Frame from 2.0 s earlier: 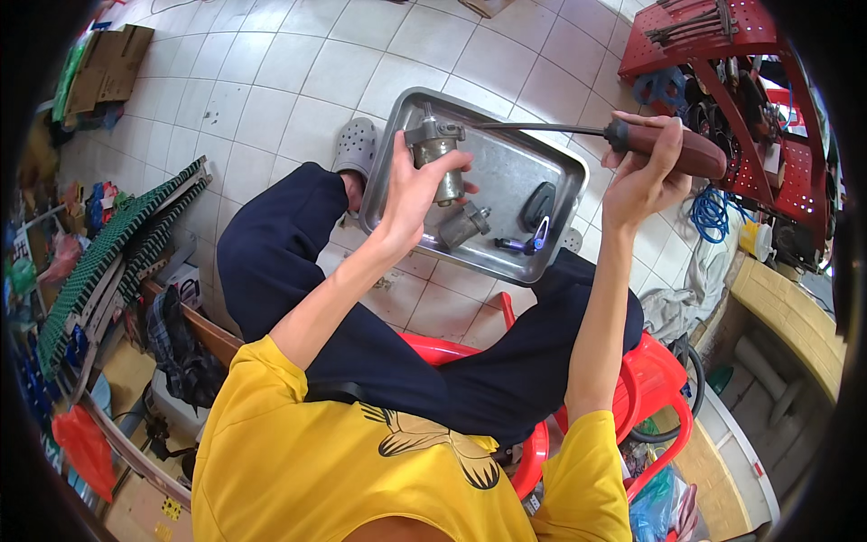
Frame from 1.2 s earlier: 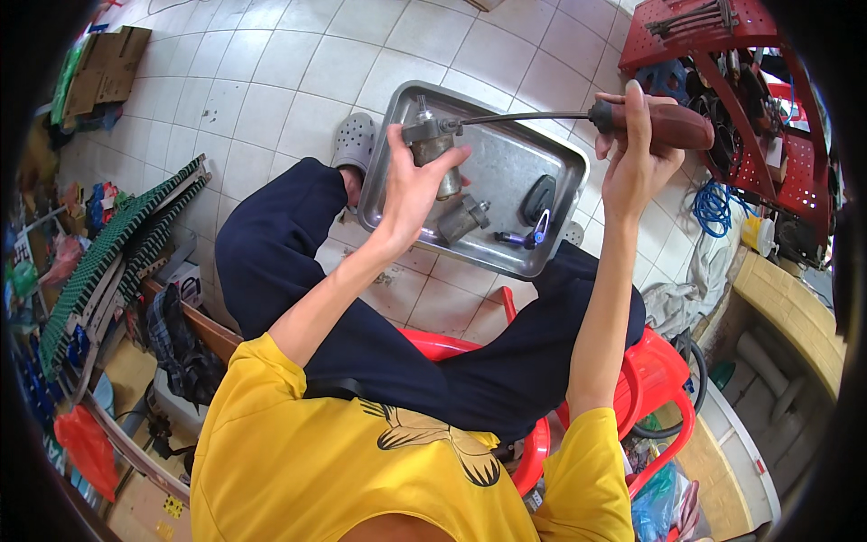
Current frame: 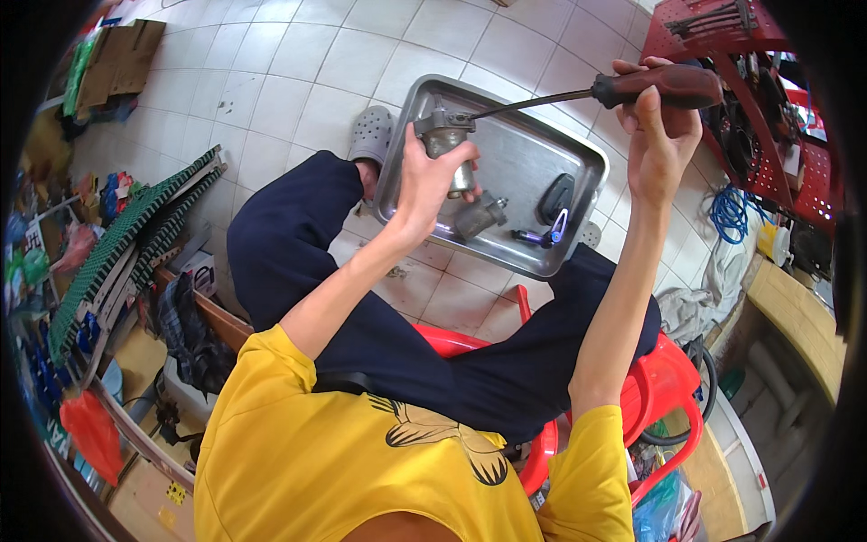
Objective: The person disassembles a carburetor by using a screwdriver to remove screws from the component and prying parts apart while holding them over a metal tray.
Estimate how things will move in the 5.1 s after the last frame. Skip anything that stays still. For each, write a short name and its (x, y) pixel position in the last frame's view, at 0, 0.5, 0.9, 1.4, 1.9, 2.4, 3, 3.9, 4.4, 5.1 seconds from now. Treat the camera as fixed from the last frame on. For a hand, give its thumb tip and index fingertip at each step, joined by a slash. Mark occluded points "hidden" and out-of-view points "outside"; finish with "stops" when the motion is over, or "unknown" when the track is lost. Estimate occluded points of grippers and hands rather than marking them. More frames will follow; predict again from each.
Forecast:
long screwdriver with red-black handle: (599, 91) (588, 85) (617, 128) (621, 129) (604, 130) (595, 119) (584, 126) (599, 130) (590, 124) (573, 118)
left hand: (474, 150)/(451, 133) (460, 139)/(451, 138) (477, 154)/(452, 132) (482, 155)/(454, 131) (481, 159)/(453, 135) (471, 154)/(450, 136) (463, 150)/(454, 149) (451, 146)/(444, 146) (450, 143)/(443, 143) (464, 132)/(464, 138)
right hand: (642, 85)/(643, 57) (640, 90)/(637, 57) (656, 151)/(669, 105) (678, 137)/(678, 111) (656, 131)/(674, 101) (642, 114)/(655, 97) (625, 123)/(637, 107) (634, 123)/(654, 106) (621, 119)/(652, 103) (617, 103)/(629, 85)

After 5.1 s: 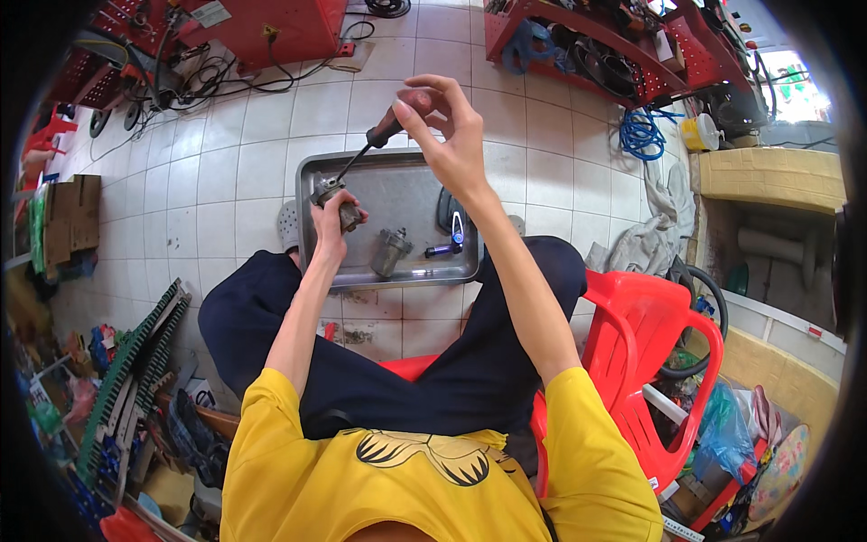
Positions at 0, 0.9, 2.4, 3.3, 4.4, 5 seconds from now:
grey metal cylindrical motor part: (337, 205) (346, 211) (342, 215) (285, 207) (296, 203) (320, 207)
long screwdriver with red-black handle: (375, 138) (373, 163) (380, 157) (383, 155) (393, 144) (389, 142)
left hand: (346, 192)/(348, 197) (356, 201)/(355, 203) (352, 206)/(350, 205) (306, 198)/(279, 196) (318, 200)/(287, 192) (337, 203)/(312, 197)
right hand: (399, 107)/(405, 87) (376, 143)/(380, 122) (392, 134)/(405, 105) (418, 149)/(422, 134) (435, 117)/(435, 107) (441, 130)/(447, 89)

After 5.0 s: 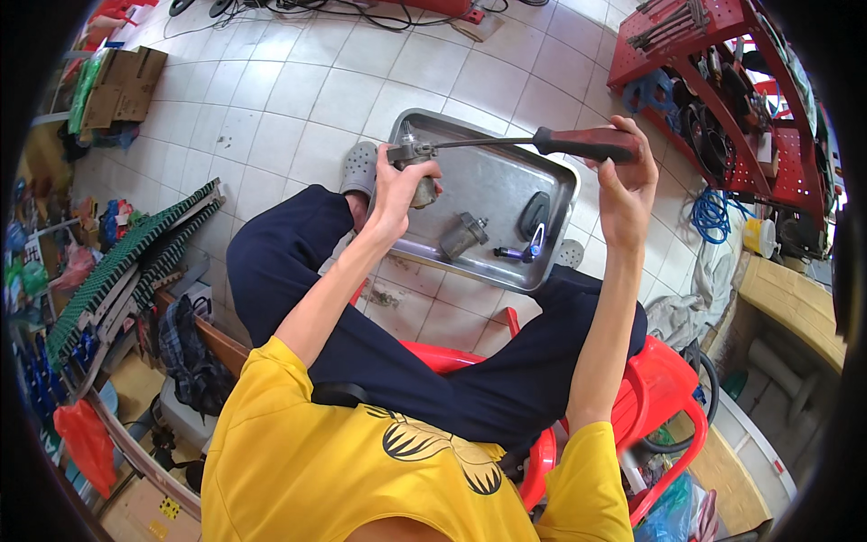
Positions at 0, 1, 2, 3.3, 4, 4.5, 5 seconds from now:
grey metal cylindrical motor part: (415, 165) (448, 196) (444, 186) (447, 178) (413, 164) (417, 169) (417, 171)
long screwdriver with red-black handle: (536, 140) (530, 308) (488, 300) (540, 208) (524, 183) (520, 198) (517, 198)
left hand: (437, 169)/(409, 151) (467, 207)/(444, 178) (456, 201)/(448, 174) (468, 194)/(445, 161) (438, 168)/(404, 149) (443, 172)/(408, 152) (443, 175)/(408, 154)
right hand: (598, 157)/(612, 118) (533, 341)/(556, 318) (486, 321)/(499, 299) (520, 219)/(522, 213) (537, 195)/(532, 189) (535, 206)/(530, 202) (535, 207)/(530, 202)

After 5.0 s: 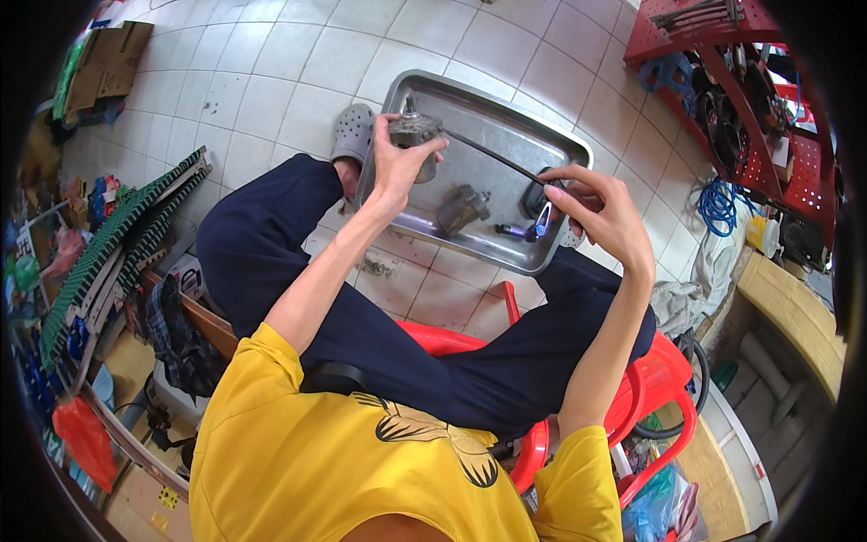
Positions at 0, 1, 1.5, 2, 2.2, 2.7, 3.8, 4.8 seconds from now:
grey metal cylindrical motor part: (415, 138) (412, 133) (392, 125) (380, 122) (376, 123) (365, 118) (364, 119) (386, 121)
long screwdriver with red-black handle: (528, 176) (526, 172) (508, 165) (505, 150) (500, 147) (489, 140) (486, 149) (493, 137)
left hand: (443, 143)/(405, 119) (438, 138)/(397, 112) (423, 129)/(384, 108) (415, 124)/(372, 106) (409, 124)/(368, 109) (397, 117)/(355, 105) (394, 119)/(354, 107) (417, 129)/(372, 104)
right hand: (548, 189)/(542, 182) (547, 195)/(550, 177) (520, 185)/(532, 171) (531, 171)/(542, 141) (523, 171)/(533, 152) (512, 159)/(518, 145) (510, 164)/(513, 167) (505, 165)/(533, 153)

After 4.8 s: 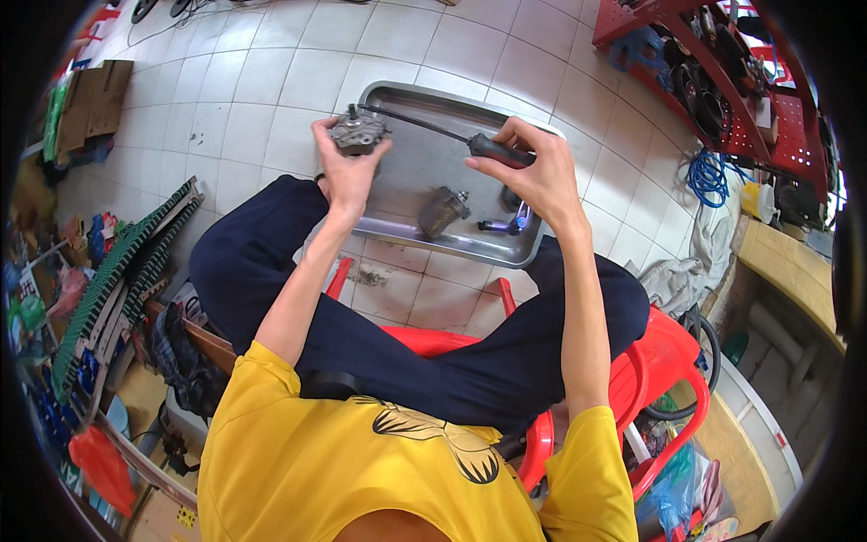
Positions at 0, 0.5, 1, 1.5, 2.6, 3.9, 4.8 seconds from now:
grey metal cylindrical motor part: (358, 135) (393, 148) (410, 157) (395, 151) (385, 149) (362, 134) (334, 128)
long screwdriver with red-black handle: (457, 137) (484, 105) (459, 110) (454, 111) (454, 119) (477, 151) (451, 136)
left hand: (387, 139)/(342, 121) (424, 157)/(380, 129) (439, 165)/(394, 132) (423, 159)/(380, 133) (420, 147)/(378, 133) (383, 137)/(343, 125) (361, 129)/(320, 120)
right hand: (471, 162)/(499, 147) (465, 154)/(483, 146) (444, 166)/(462, 151) (450, 166)/(467, 147) (474, 143)/(481, 141) (500, 171)/(513, 154) (476, 150)/(489, 135)

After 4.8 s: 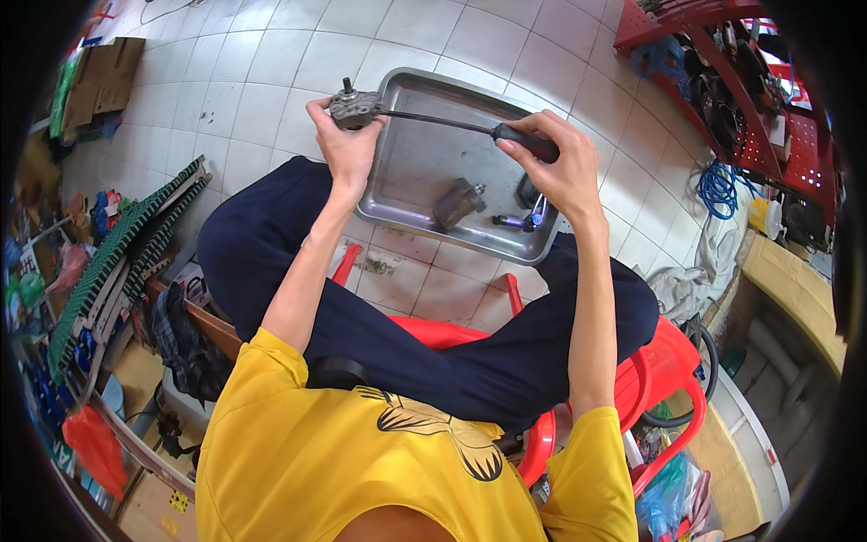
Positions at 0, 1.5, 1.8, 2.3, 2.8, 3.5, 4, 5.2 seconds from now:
grey metal cylindrical motor part: (354, 111) (373, 114) (370, 114) (359, 113) (351, 109) (368, 113) stops
long screwdriver with red-black handle: (477, 127) (499, 144) (494, 147) (487, 137) (482, 138) (495, 142) (501, 138) (497, 146)
left hand: (382, 114)/(340, 102) (405, 122)/(357, 105) (402, 120)/(356, 104) (391, 115)/(350, 105) (381, 112)/(342, 102) (398, 119)/(354, 103) stops
right hand: (502, 143)/(515, 129) (523, 163)/(531, 134) (517, 169)/(531, 158) (515, 155)/(524, 138) (513, 164)/(520, 141) (522, 172)/(544, 146) (534, 160)/(545, 137) (518, 168)/(531, 147)

